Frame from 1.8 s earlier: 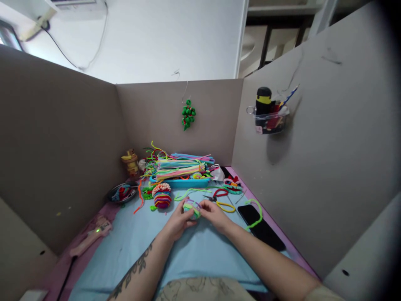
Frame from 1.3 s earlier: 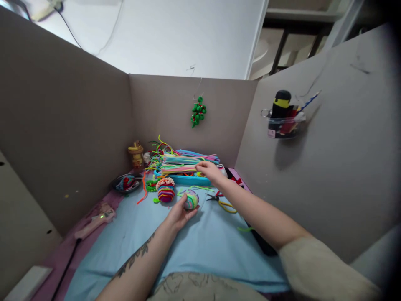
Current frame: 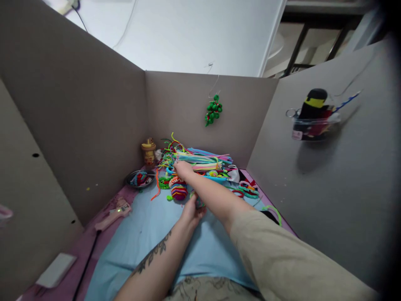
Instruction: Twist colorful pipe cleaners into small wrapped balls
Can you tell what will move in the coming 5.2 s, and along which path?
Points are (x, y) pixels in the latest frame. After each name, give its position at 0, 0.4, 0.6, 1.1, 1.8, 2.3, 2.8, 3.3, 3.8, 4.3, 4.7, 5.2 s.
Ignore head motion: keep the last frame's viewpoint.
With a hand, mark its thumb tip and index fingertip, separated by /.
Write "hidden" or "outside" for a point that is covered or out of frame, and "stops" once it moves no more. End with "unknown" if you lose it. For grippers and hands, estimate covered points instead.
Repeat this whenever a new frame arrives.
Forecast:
pastel green striped pipe cleaner ball: (199, 202) (199, 200) (200, 198) (200, 195) (207, 197) (216, 190) (211, 196) (211, 199) (210, 202) (210, 208) (210, 204) (211, 204)
pink pipe cleaner: hidden (174, 168) (152, 174) (199, 170) (218, 162) (197, 181) (189, 203) (180, 211) (175, 224) (178, 219) (177, 220) (176, 216)
right hand: (175, 170)/(176, 169) (149, 169)/(151, 169) (104, 179)/(100, 178) (215, 182)/(216, 182) (220, 196)/(222, 200) (217, 197)/(216, 199) (213, 203)/(209, 202) (212, 202)/(211, 191) (210, 203)/(209, 194) (210, 204)/(207, 202) (212, 202)/(211, 203) (213, 200)/(211, 199)

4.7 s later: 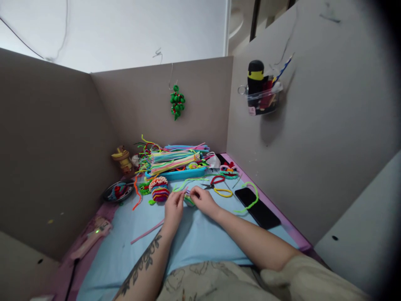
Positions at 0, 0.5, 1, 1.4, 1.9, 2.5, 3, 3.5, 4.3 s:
pink pipe cleaner: (157, 225) (156, 221) (156, 225) (155, 223) (156, 223) (152, 239) (152, 238) (181, 226) (182, 222)

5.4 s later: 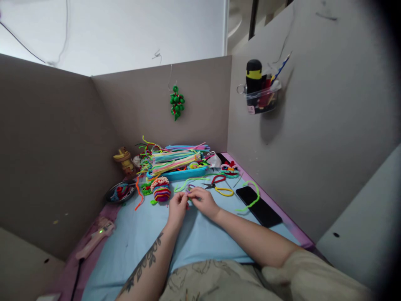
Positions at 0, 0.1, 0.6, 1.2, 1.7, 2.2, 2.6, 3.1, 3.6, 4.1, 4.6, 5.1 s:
pink pipe cleaner: (186, 199) (186, 199) (189, 196) (188, 195) (186, 194) (184, 193) (138, 262) (137, 263) (137, 261) (137, 261) (151, 237) (150, 239)

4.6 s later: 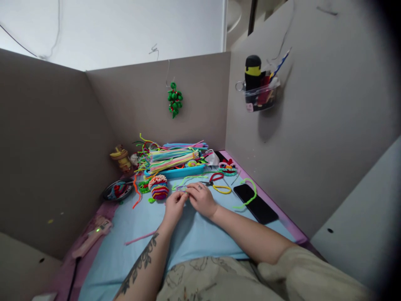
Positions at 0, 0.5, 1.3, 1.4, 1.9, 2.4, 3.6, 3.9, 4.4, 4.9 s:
pastel green striped pipe cleaner ball: (187, 193) (187, 192) (188, 200) (188, 200) (188, 200) (187, 198) (191, 200) (192, 197) (204, 182) (206, 177)
pink pipe cleaner: (148, 235) (148, 237) (151, 228) (151, 228) (151, 226) (150, 226) (152, 226) (157, 211) (179, 188) (177, 188)
left hand: (187, 194)/(186, 201) (186, 194)/(185, 200) (184, 194)/(184, 199) (184, 194)/(185, 199) (184, 194)/(185, 199) (181, 193)/(183, 195) (184, 196)/(186, 195) (184, 195)/(183, 197) (178, 192)/(179, 190) (173, 191)/(175, 191)
right hand: (190, 194)/(184, 193) (188, 195)/(185, 195) (188, 195)/(187, 195) (188, 195)/(186, 196) (188, 197)/(184, 191) (188, 197)/(186, 192) (188, 195)/(189, 196) (190, 192)/(192, 194) (206, 175)/(208, 175) (210, 171)/(209, 170)

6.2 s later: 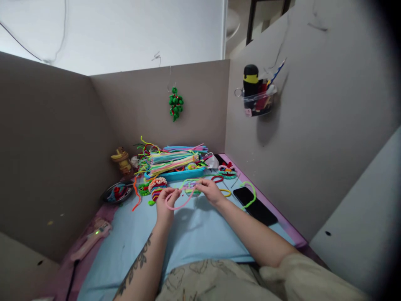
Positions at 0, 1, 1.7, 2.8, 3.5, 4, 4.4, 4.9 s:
pastel green striped pipe cleaner ball: (192, 188) (191, 198) (192, 191) (191, 189) (189, 194) (189, 191) (191, 193) (195, 191)
pink pipe cleaner: (180, 207) (166, 210) (170, 202) (177, 193) (181, 194) (195, 193) (193, 200) (198, 213)
left hand: (178, 191)/(175, 190) (179, 192)/(175, 193) (185, 197)/(179, 186) (176, 193)/(177, 191) (176, 190)/(175, 189) (185, 197)/(184, 187) (199, 211)/(206, 209) (220, 241)/(229, 234)
right hand: (196, 186)/(196, 187) (191, 197)/(189, 195) (192, 191)/(192, 191) (193, 188)/(193, 189) (191, 194)/(191, 193) (191, 190)/(192, 191) (191, 193)/(190, 193) (192, 188)/(195, 190)

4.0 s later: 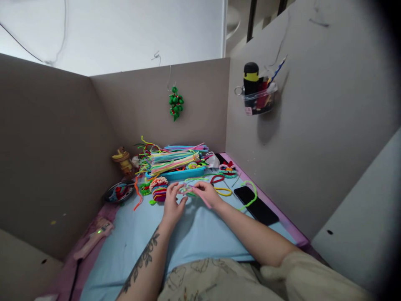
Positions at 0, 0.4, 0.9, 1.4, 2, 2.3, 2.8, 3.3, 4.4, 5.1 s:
pastel green striped pipe cleaner ball: (190, 191) (191, 192) (196, 190) (190, 196) (189, 199) (191, 199) (190, 199) (192, 190) (193, 202) (193, 199)
pink pipe cleaner: (195, 192) (194, 199) (199, 212) (193, 217) (179, 199) (171, 221) (170, 205) (170, 195) (164, 197) (165, 198)
left hand: (186, 196)/(184, 186) (199, 210)/(207, 208) (220, 240)/(230, 233) (185, 193)/(185, 190) (186, 195)/(187, 196) (189, 197)/(188, 200) (187, 196)/(185, 197) (183, 192)/(183, 193) (189, 200)/(189, 204) (188, 197)/(187, 203)

